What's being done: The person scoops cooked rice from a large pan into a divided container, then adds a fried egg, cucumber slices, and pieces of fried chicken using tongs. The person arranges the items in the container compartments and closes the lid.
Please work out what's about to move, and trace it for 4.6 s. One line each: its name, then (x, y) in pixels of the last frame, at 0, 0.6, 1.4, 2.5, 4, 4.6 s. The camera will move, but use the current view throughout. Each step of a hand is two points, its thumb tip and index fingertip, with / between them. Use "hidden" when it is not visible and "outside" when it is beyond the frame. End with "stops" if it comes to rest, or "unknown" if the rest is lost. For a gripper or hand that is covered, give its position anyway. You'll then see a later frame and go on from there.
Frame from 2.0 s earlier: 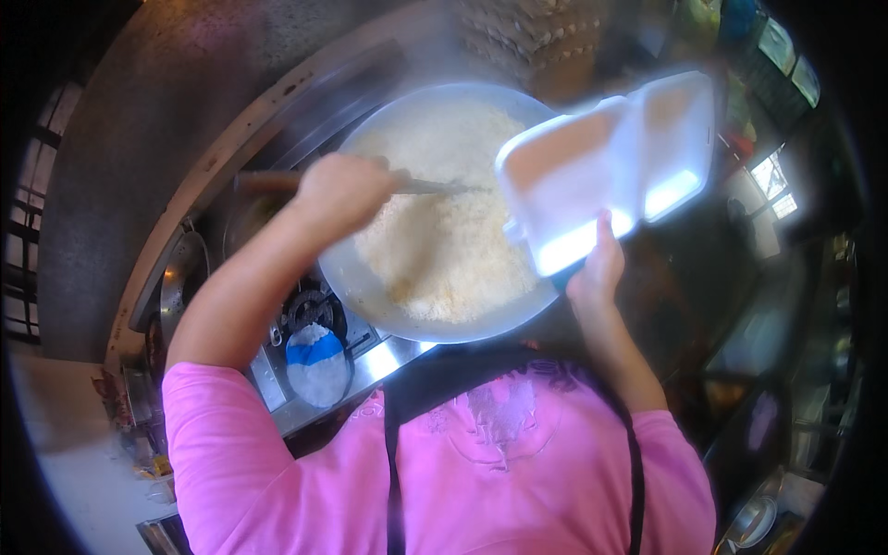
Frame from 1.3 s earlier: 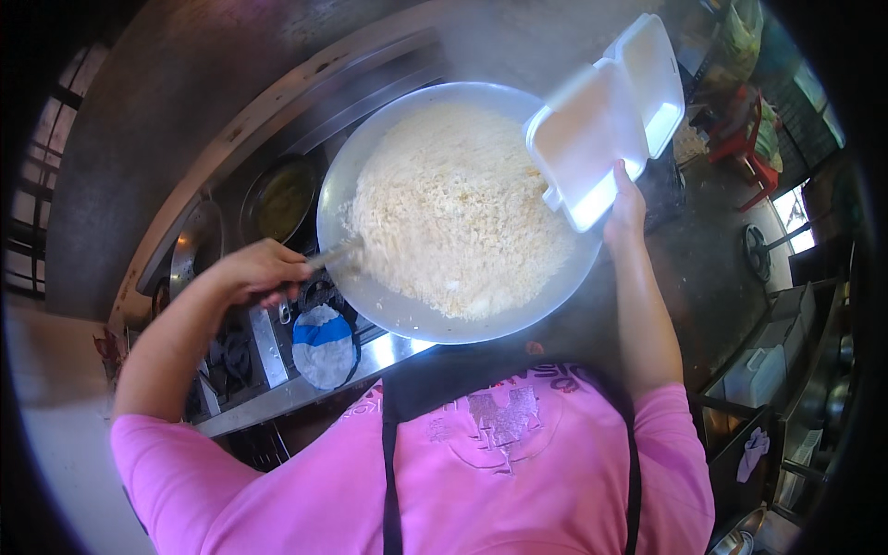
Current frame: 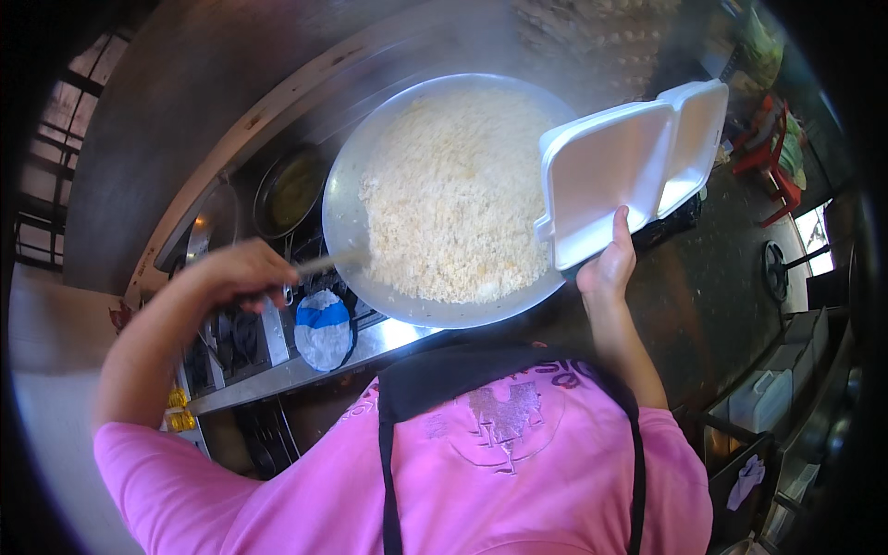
white foam clamshell container: (631, 166) (659, 169) (641, 167) (701, 265) (625, 466) (628, 468)
wooden-handled metal spatula: (298, 269) (366, 168) (317, 148) (356, 174) (315, 182) (315, 182)
large wok of rice: (452, 201) (464, 186) (455, 186) (441, 188) stops
teal pot holder: (563, 238) (577, 223) (579, 246) (609, 266) (336, 340) (336, 340)
left hand: (292, 277)/(292, 286) (347, 182)/(358, 167) (304, 157)/(310, 147) (379, 190)/(401, 165) (491, 266)/(478, 268) (493, 270)/(489, 274)
right hand: (626, 207)/(606, 193) (644, 203)/(626, 190) (632, 203)/(619, 195) (669, 299)/(645, 265) (612, 497)/(607, 487) (611, 501)/(608, 489)

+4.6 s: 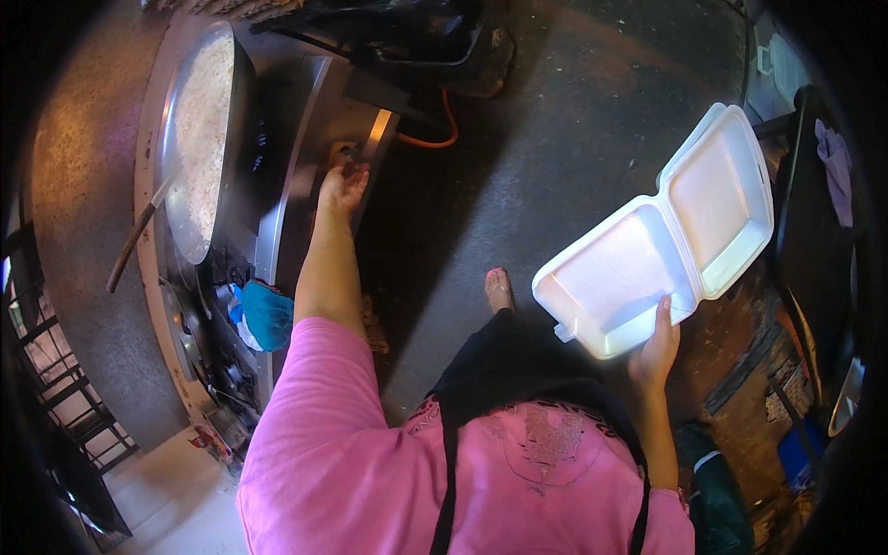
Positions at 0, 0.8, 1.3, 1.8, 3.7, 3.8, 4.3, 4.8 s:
white foam clamshell container: (659, 236) (648, 289) (756, 280) (615, 225) (304, 503) (304, 505) (296, 426) (482, 414)
stove burner knob: (348, 158) hidden hidden (342, 180) (342, 180) (342, 180) (342, 180) hidden
left hand: (339, 154)/(348, 160) (380, 150)/(394, 160) unknown
right hand: (668, 299)/(656, 284) (643, 385)/(653, 368) (736, 390)/(737, 370) (687, 342)/(695, 314) (323, 493)/(312, 489) (324, 495)/(312, 491) outside outside

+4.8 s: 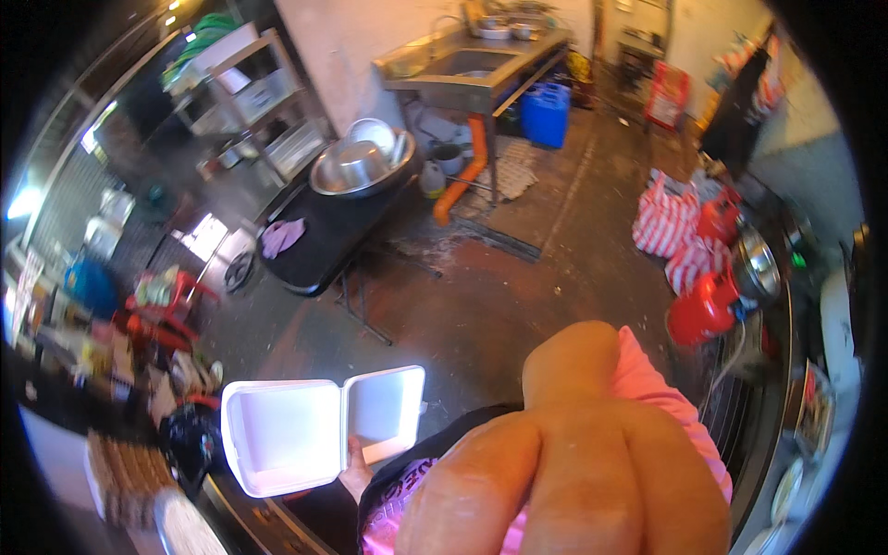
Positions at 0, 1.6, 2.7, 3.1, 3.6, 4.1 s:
white foam clamshell container: (322, 430) (418, 297) (771, 401) hidden hidden hidden
left hand: (351, 438)/(344, 435) (419, 344)/(417, 331) (650, 350)/(658, 338) (731, 295)/(733, 296) (813, 349)/(815, 356) (800, 378)/(797, 378)

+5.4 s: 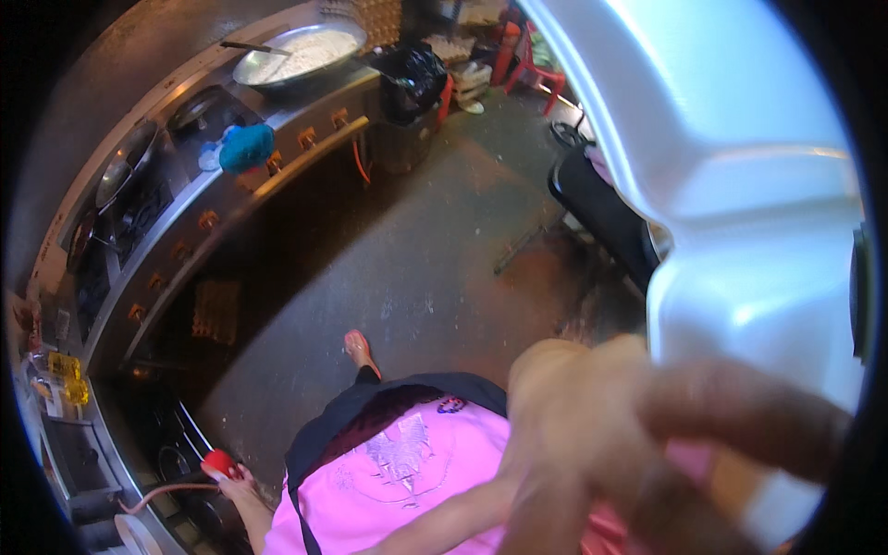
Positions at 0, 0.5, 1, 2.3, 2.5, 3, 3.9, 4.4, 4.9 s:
white foam clamshell container: (735, 222) (512, 66) (428, 2) outside outside outside outside outside outside
red plastic scoop: (218, 463) (265, 112) (324, 46) (316, 54) (336, 24) (343, 2) (315, 51) (339, 13) (308, 11)
left hand: (203, 459)/(221, 462) (252, 134)/(258, 132) (321, 58)/(320, 66) (305, 55)/(307, 59) (332, 32)/(327, 36) (339, 14)/(335, 13) (317, 57)/(310, 61) (339, 20)/(331, 21) (404, 5)/(410, 6)
right hand: (736, 461)/(811, 440) (538, 129)/(525, 118) (463, 41)/(461, 42) (399, 16)/(391, 21) (377, 17)/(370, 24) (383, 18)/(362, 22) (413, 20)/(394, 26) (423, 27)/(401, 33) (449, 26)/(430, 25)

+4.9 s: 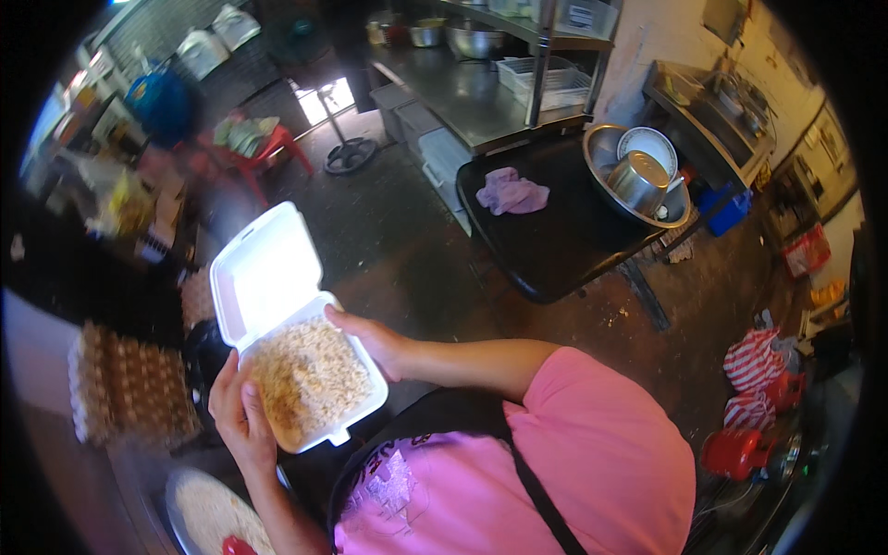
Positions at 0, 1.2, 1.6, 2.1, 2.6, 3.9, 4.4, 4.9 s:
white foam clamshell container: (294, 330) (365, 113) (400, 97) (425, 97) (456, 98) stops
white foam clamshell container: hidden (468, 179) (554, 214) (498, 128) (341, 171) (229, 359) (233, 392) (232, 433)
red plastic scoop: (239, 547) (239, 547) (239, 547) (239, 547) (267, 468) (308, 527) (326, 508) (246, 481)
left hand: (250, 383)/(240, 360) (365, 132)/(377, 142) (397, 119)/(411, 126) (344, 210)/(350, 212) (275, 484)/(272, 485) (325, 519)/(329, 525) (319, 510)/(326, 508) (263, 487)/(271, 494)
right hand: (326, 309)/(295, 334) (466, 209)/(476, 204) (536, 271)/(561, 259) (523, 173)/(520, 153) (389, 187)/(367, 180) (250, 344)/(235, 345) (238, 377)/(230, 381) (229, 422)/(233, 433)

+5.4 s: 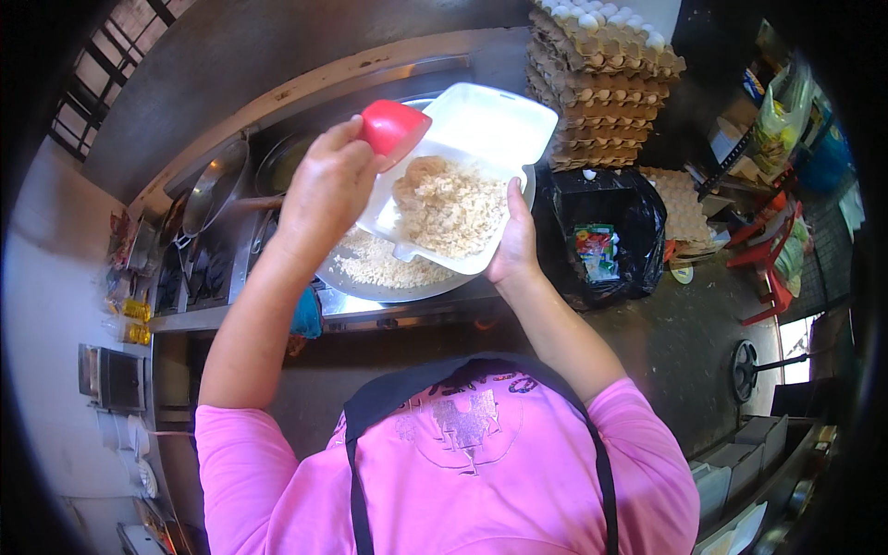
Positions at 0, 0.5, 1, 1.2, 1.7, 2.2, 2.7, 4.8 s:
white foam clamshell container: (461, 173) (503, 181) (556, 218) (558, 217) (605, 244) (626, 284) (621, 285) hidden
red plastic scoop: (394, 130) (457, 183) (295, 144) (295, 144) (295, 144) (295, 144) (295, 144) hidden
left hand: (379, 162)/(370, 155) (411, 200)/(408, 192) (417, 134)/(431, 137) (516, 131)/(535, 166) (598, 184)/(609, 201) (614, 249)/(632, 248) (611, 219)/(627, 222) (164, 461)/(166, 464)
right hand: (515, 177)/(469, 169) (546, 192)/(497, 174) (602, 257)/(568, 219) (603, 254)/(570, 218) (528, 349)/(555, 320) (556, 348)/(572, 389) (364, 357)/(349, 384) (131, 405)/(134, 407)

